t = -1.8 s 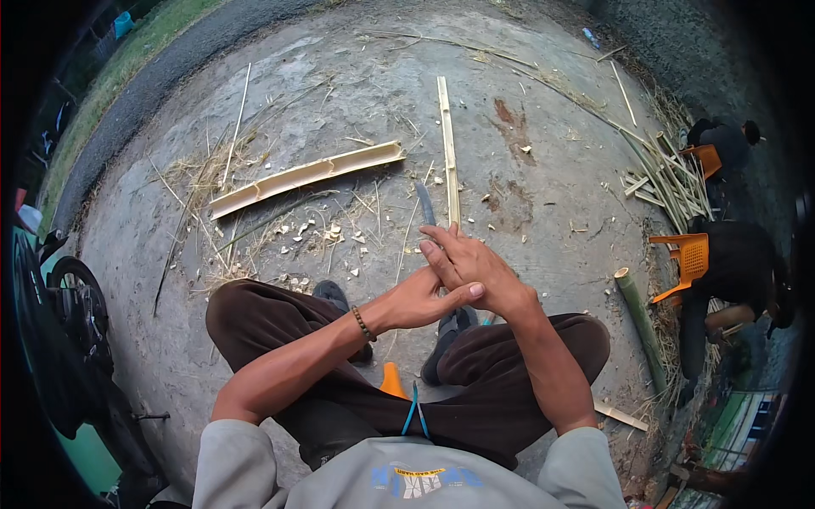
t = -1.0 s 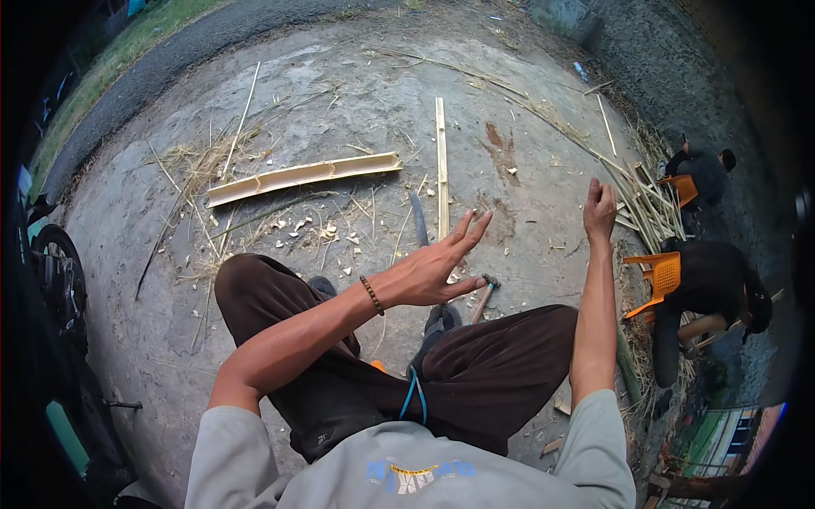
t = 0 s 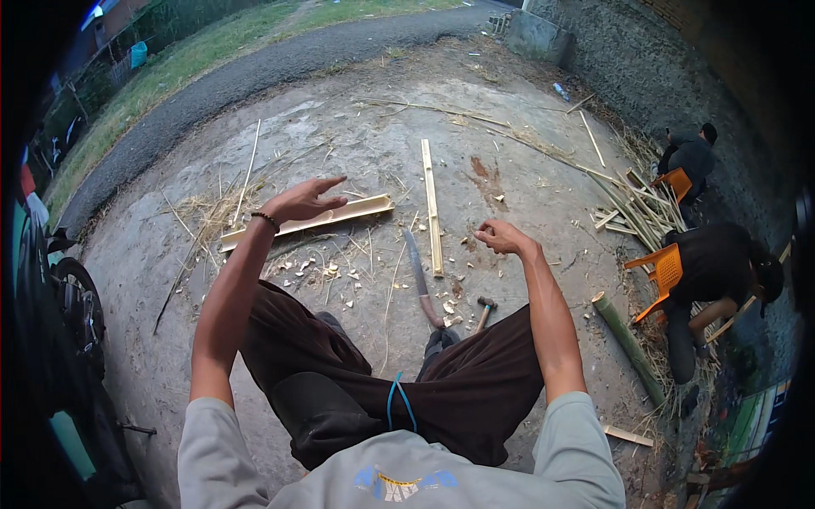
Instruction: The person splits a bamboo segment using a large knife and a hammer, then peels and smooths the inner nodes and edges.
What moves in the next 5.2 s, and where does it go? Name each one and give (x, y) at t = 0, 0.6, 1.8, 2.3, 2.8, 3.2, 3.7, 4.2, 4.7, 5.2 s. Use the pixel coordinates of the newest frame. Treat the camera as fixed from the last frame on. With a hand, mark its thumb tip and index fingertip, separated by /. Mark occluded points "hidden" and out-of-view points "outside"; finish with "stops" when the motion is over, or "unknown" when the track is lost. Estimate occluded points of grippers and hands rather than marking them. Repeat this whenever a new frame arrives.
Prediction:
left hand: (347, 199)/(345, 175) (311, 238)/(306, 227) (303, 249)/(294, 238) (302, 246)/(294, 234) (301, 247)/(292, 236) (299, 248)/(290, 238) (300, 247)/(289, 243) (300, 247)/(287, 247) (301, 246)/(287, 248) (325, 206)/(328, 198)
right hand: (475, 231)/(481, 232) (473, 227)/(478, 224) (471, 200)/(486, 177) (511, 177)/(532, 145) (543, 217)/(543, 226) (530, 206)/(532, 206) (514, 214)/(518, 210) (498, 217)/(502, 224) (502, 217)/(506, 222) (530, 209)/(528, 216)

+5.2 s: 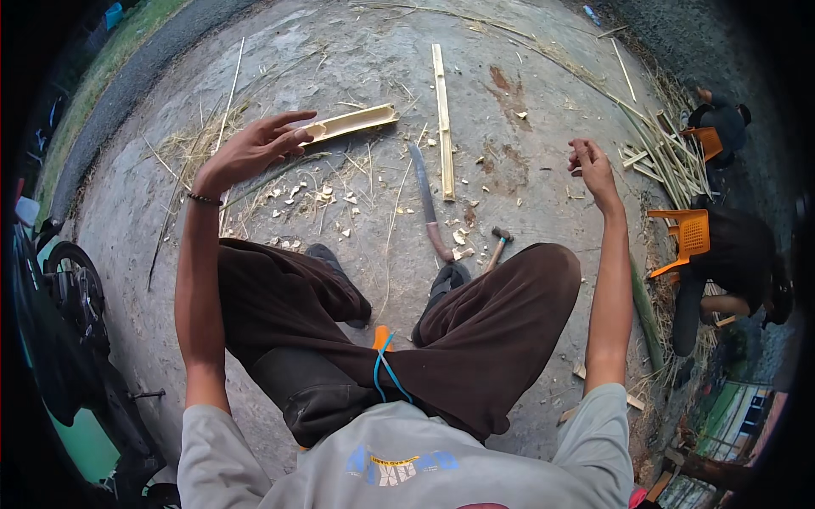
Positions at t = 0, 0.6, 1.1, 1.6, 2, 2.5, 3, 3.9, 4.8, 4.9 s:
narrow bamboo strip: (443, 120) (444, 125) (450, 124) (597, 290) (617, 386) stops
wide half-round bamboo segment: (309, 134) (309, 134) (309, 134) (309, 134) (309, 134) (309, 134) (309, 134) (309, 134) (303, 152) (312, 155)
left hand: (304, 131)/(313, 117) (265, 160)/(263, 140) (260, 148)/(261, 126) (270, 148)/(271, 133) (299, 144)/(298, 127) (280, 147)/(277, 144) (269, 157)/(266, 148) (295, 179)/(283, 173) (239, 178)/(223, 183) (235, 173)/(224, 178)
right hand: (572, 143)/(567, 149) (445, 191)/(458, 184) (463, 172)/(456, 177) (580, 376)/(572, 366) (650, 381)/(641, 401) (657, 204)/(657, 221) (534, 269)/(535, 281) (461, 331)/(471, 339) (449, 264)/(451, 249) (446, 264)/(448, 248)

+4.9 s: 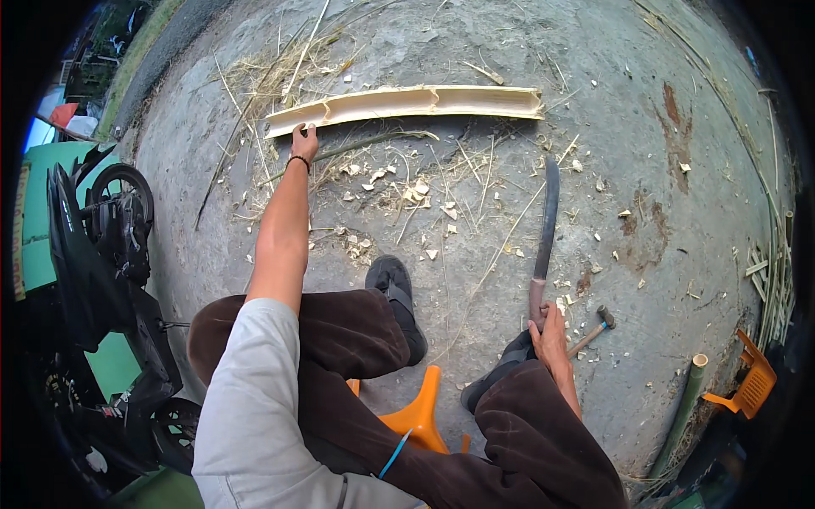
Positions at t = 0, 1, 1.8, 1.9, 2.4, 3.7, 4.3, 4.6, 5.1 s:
wide half-round bamboo segment: (402, 103) (353, 27) (668, 40) (653, 76) (637, 130) (671, 205) (677, 205) (677, 250) (689, 260)
large knife with wooden handle: (546, 242) (576, 261) hidden hidden hidden hidden hidden hidden hidden
left hand: (293, 116)/(280, 118) (303, 17)/(269, 35) unknown
right hand: (526, 315)/(537, 296) (578, 316)/(566, 308) unknown

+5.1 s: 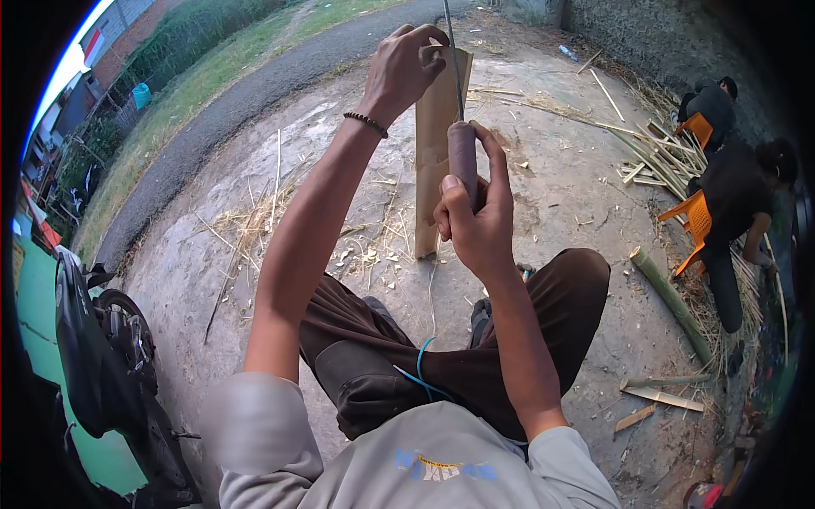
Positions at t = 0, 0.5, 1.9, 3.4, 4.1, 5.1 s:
wide half-round bamboo segment: (434, 153) (434, 153) (433, 151) (420, 111) (376, 97) (386, 112)
large knife with wooden handle: (461, 112) (453, 103) (457, 97) (341, 47) (391, 97) (417, 109)
hammer with teal-trimmed handle: (526, 272) (526, 272) (526, 272) (526, 272) (525, 42) (447, 10)
left hand: (442, 55)/(446, 35) (447, 60)/(449, 38) (444, 48)/(442, 18) (328, 58)/(318, 58) (389, 144)/(367, 131) (397, 173)/(372, 166)
right hand: (450, 178)/(471, 128) (431, 171)/(459, 124) (432, 161)/(459, 120) (518, 324)/(525, 322) (509, 73)/(527, 83) (490, 28)/(508, 40)

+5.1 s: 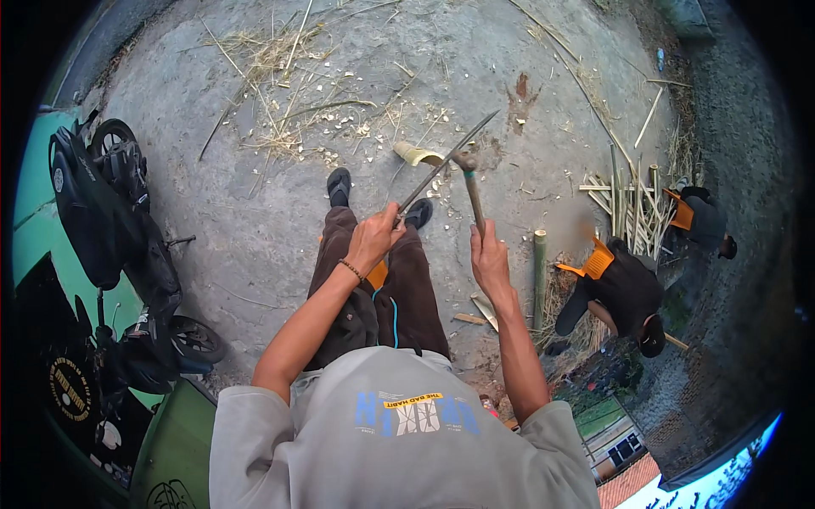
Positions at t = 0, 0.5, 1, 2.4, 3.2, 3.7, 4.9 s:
wide half-round bamboo segment: (419, 155) (420, 157) (408, 157) (411, 153) (408, 147) (407, 138) (423, 111)
large knife with wooden handle: (437, 171) (434, 173) (418, 171) (405, 167) (397, 160) (404, 151) (422, 118)
hammer with teal-trimmed handle: (475, 204) (480, 193) (536, 206) (477, 155) (478, 185) (476, 152) (575, 157)
left hand: (402, 219)/(393, 207) (396, 220)/(386, 207) (386, 224)/(373, 210) (368, 198)/(357, 186) (363, 185)/(350, 174) (361, 173)/(348, 163) (380, 139)/(365, 136)
right hand: (480, 229)/(486, 229) (479, 222)/(485, 226) (493, 223)/(493, 226) (480, 182)/(484, 192) (476, 211)/(480, 217) (468, 174)/(470, 183) (515, 159)/(503, 164)

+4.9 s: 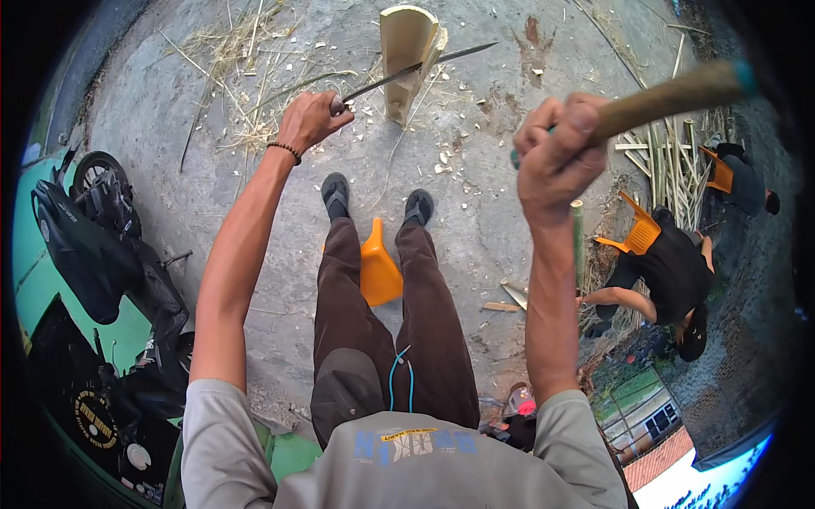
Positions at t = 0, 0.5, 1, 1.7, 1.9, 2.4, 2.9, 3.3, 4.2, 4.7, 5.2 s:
wide half-round bamboo segment: (405, 64) (412, 60) (411, 62) (391, 51) (417, 48) (407, 46) (409, 51) (452, 77) (408, 73) (420, 40) (443, 48)
large knife with wooden handle: (405, 73) (413, 73) (408, 73) (391, 65) (414, 65) (407, 59) (401, 75) (413, 108) (405, 84) (410, 77) (420, 82)
hammer with teal-trimmed handle: (662, 102) (540, 90) (477, 103) (538, 43) (475, 95) (471, 70) (461, 98) (600, 129) (590, 124) (530, 102) (488, 112)
left hand: (350, 110)/(329, 109) (349, 108)/(329, 104) (359, 108)/(341, 103) (343, 98)/(323, 96) (354, 98)/(334, 96) (356, 96)/(338, 94) (355, 102)/(336, 99) (381, 129)/(366, 125) (359, 104)/(343, 101) (362, 99)/(345, 95) (369, 98)/(357, 94)
right hand: (553, 107)/(531, 119) (497, 122)/(486, 136) (488, 139)/(483, 147) (529, 90)/(498, 120) (481, 119)/(471, 143) (493, 94)/(480, 114) (475, 107)/(473, 131) (551, 138)/(520, 148) (545, 128)/(513, 133) (490, 119)/(478, 129) (499, 142)/(491, 143)

